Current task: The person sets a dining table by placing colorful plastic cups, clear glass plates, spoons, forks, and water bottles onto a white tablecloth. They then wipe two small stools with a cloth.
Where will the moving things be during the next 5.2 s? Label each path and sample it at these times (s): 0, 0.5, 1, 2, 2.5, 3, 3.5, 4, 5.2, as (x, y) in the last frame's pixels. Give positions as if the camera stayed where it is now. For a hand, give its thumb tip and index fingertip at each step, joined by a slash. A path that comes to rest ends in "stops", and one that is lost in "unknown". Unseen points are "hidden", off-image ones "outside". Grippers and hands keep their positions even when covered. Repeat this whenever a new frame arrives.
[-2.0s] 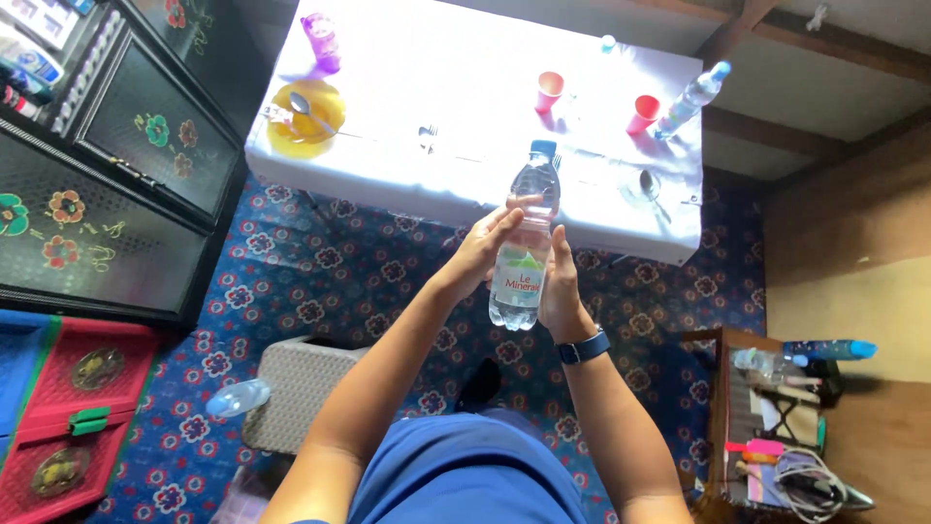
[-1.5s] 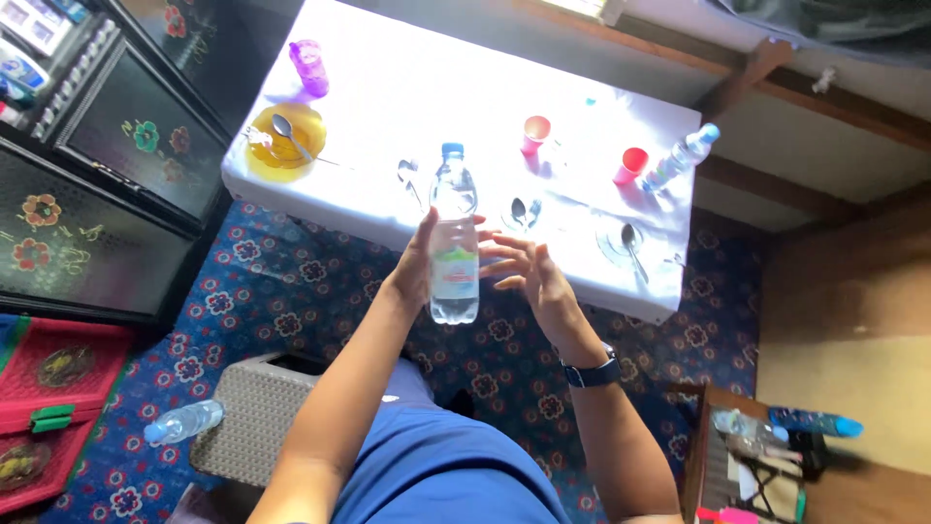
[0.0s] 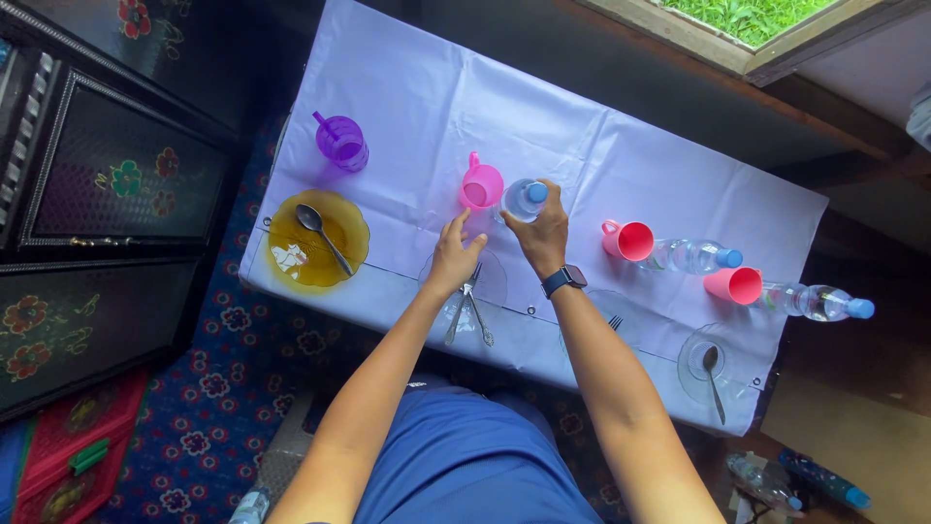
clear water bottle with blue cap: (524, 201) (540, 221) stops
clear water bottle with blue cap: (250, 508) (250, 508) (250, 508) outside (293, 493) outside outside outside outside
left hand: (483, 239)/(466, 210) (486, 261)/(511, 253) (570, 450)/(592, 444) outside outside outside outside outside outside
right hand: (502, 212)/(538, 183) (511, 302)/(541, 261) (582, 463)/(616, 405) outside outside outside outside outside outside

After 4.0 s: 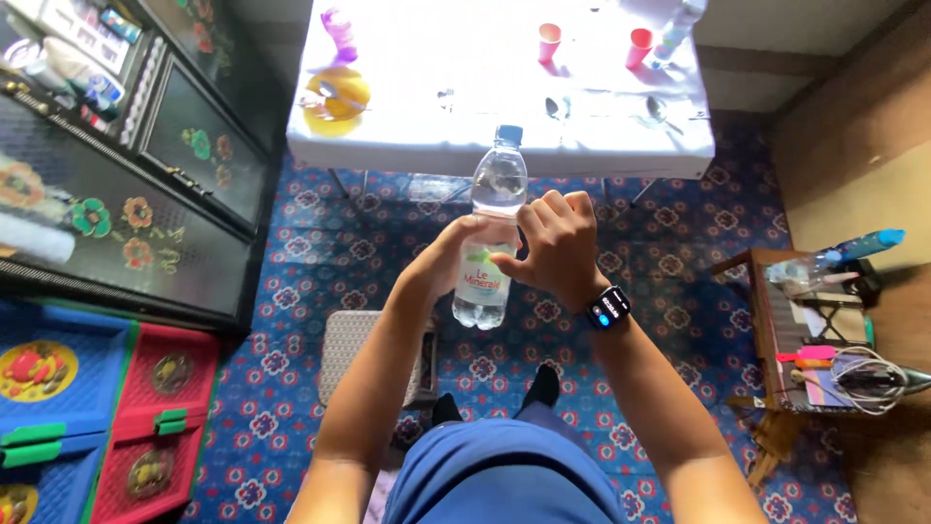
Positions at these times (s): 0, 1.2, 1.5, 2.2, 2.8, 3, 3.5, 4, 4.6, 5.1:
clear water bottle with blue cap: (490, 233) (523, 122) (400, 48) (341, 22) (339, 6) outside outside hidden hidden hidden
left hand: (478, 218)/(510, 222) (543, 131)/(507, 106) (425, 70)/(388, 51) (369, 51)/(339, 38) (374, 50)/(342, 33) (366, 44)/(323, 21) (488, 123)/(516, 122) (498, 254)/(502, 260) (360, 443)/(361, 448) (332, 387)/(320, 391)
right hand: (486, 258)/(530, 228) (525, 162)/(529, 109) (537, 64)/(540, 45) (383, 25)/(380, 5) (418, 62)/(415, 47) (442, 80)/(441, 66) (467, 138)/(458, 113) (549, 211)/(549, 208) (514, 329)/(509, 322) (458, 368)/(461, 364)

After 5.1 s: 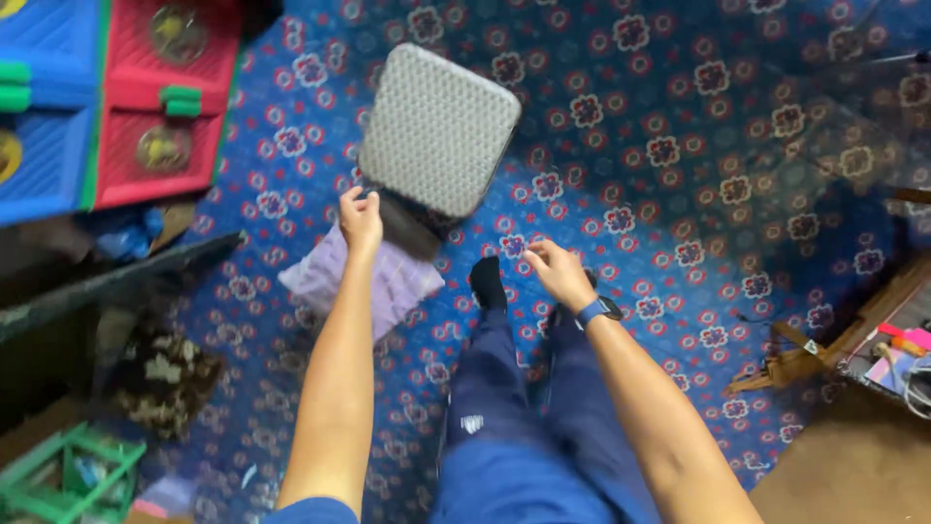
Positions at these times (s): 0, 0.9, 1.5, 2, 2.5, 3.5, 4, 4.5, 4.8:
gray woven plastic stool: (439, 131) (449, 147) (447, 145) (394, 254) outside (733, 164) (715, 170) (733, 162) (733, 162)
left hand: (374, 194)/(358, 190) (372, 125)/(370, 136) (371, 127)/(388, 139) (230, 228)/(270, 222) outside (688, 163)/(676, 122) (682, 163)/(671, 126) (532, 272)/(525, 252) (402, 315)/(398, 306)
right hand: (527, 254)/(531, 246) (481, 188)/(501, 190) (484, 186)/(501, 185) (528, 316)/(512, 263) outside/(870, 499) (800, 171)/(812, 167) (774, 177)/(785, 173) (740, 198)/(782, 177) (556, 269)/(556, 260)

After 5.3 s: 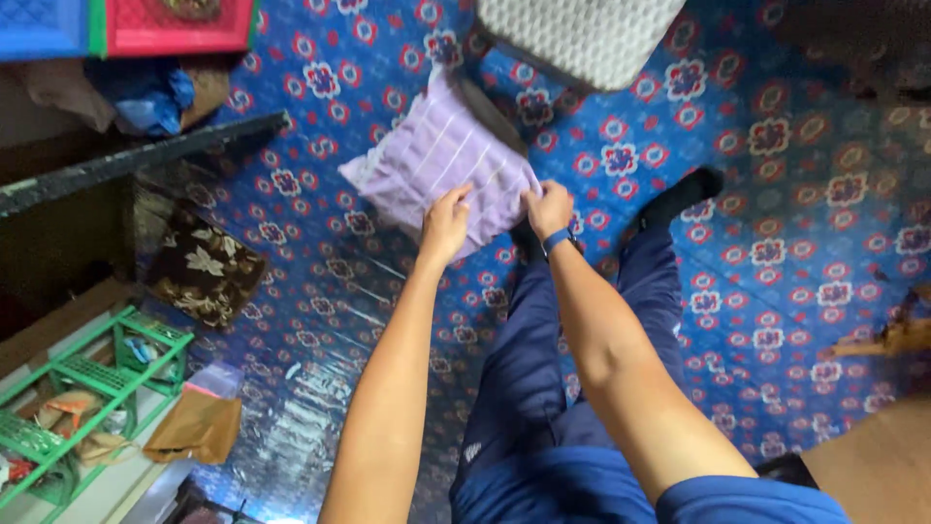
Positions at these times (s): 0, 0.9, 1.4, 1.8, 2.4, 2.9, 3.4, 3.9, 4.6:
gray woven plastic stool: (866, 36) (866, 36) (866, 36) (866, 36) (866, 36) (808, 73) (836, 78) outside outside
lilac striped cloth: (441, 167) (614, 316) outside outside outside outside outside outside outside
left hand: (464, 203)/(468, 183) (677, 489)/(721, 426) unknown
right hand: (527, 189)/(537, 184) outside unknown

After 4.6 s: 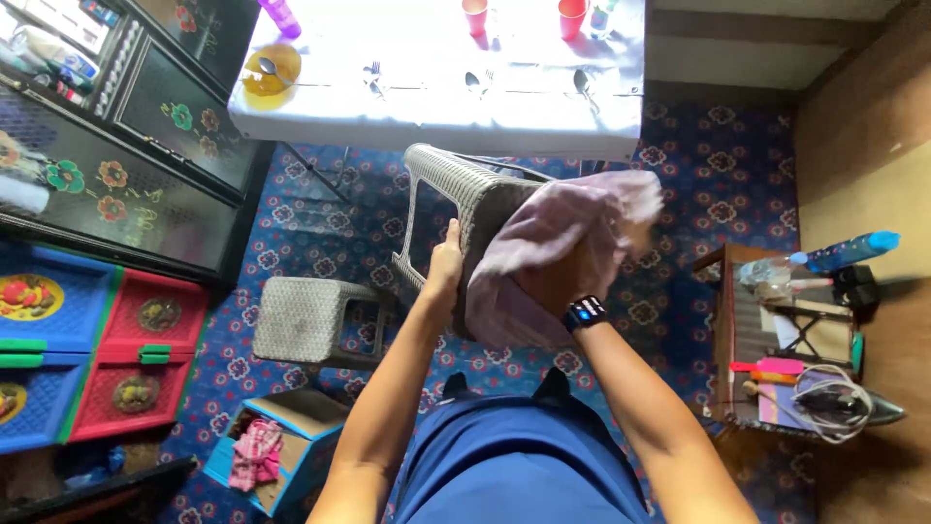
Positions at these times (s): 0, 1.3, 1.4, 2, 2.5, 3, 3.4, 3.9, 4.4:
gray woven plastic stool: (487, 233) (414, 254) (427, 251) (454, 220) (440, 172) (437, 213) (406, 227) (447, 211) (425, 243)
lilac striped cloth: (556, 250) (492, 302) (497, 299) (525, 267) (502, 234) (552, 250) (503, 228) (540, 231) (558, 242)
left hand: (451, 222)/(478, 242) (347, 209)/(378, 217) (367, 202)/(394, 213) (464, 236)/(467, 267) (479, 280)/(459, 286) (393, 221)/(423, 232) (371, 217)/(410, 199) (369, 248)/(401, 224) (344, 246)/(375, 233)
right hand: (524, 262)/(523, 240) (516, 277)/(512, 265) (511, 276)/(514, 260) (497, 263)/(502, 229) (480, 241)/(479, 206) (536, 240)/(550, 207) (456, 288)/(461, 252) (529, 253)/(502, 240) (554, 219)/(537, 214)

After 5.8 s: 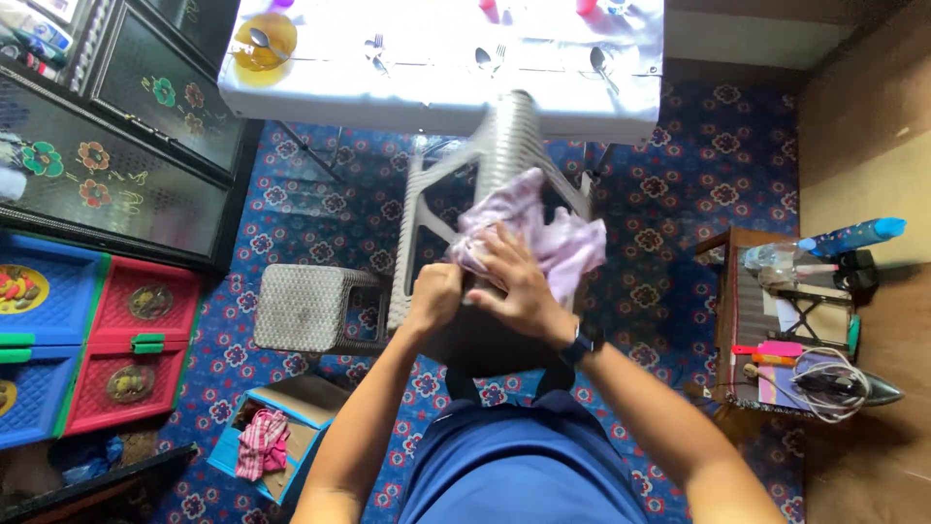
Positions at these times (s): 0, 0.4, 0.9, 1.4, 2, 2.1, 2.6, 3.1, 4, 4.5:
gray woven plastic stool: (483, 240) (446, 237) (462, 237) (479, 291) (491, 287) (492, 292) (524, 277) (541, 234) (547, 214) (536, 215)
lilac striped cloth: (531, 236) (576, 226) (550, 255) (608, 282) (580, 336) (575, 340) (586, 318) (591, 263) (594, 255) (638, 255)
left hand: (459, 259)/(464, 281) (383, 235)/(408, 252) (379, 245)/(410, 264) (378, 256)/(411, 245) (401, 248)/(438, 253) (410, 257)/(444, 268) (470, 253)/(468, 251) (498, 217)/(492, 220) (519, 214)/(500, 211) (448, 284)/(433, 269)
right hand: (478, 290)/(476, 260) (654, 226)/(627, 213) (574, 253)/(580, 218) (606, 258)/(600, 238) (592, 276)/(573, 259) (585, 287)/(568, 272) (595, 293)/(591, 301) (579, 255)/(585, 254) (593, 243)/(598, 248) (668, 239)/(652, 236)

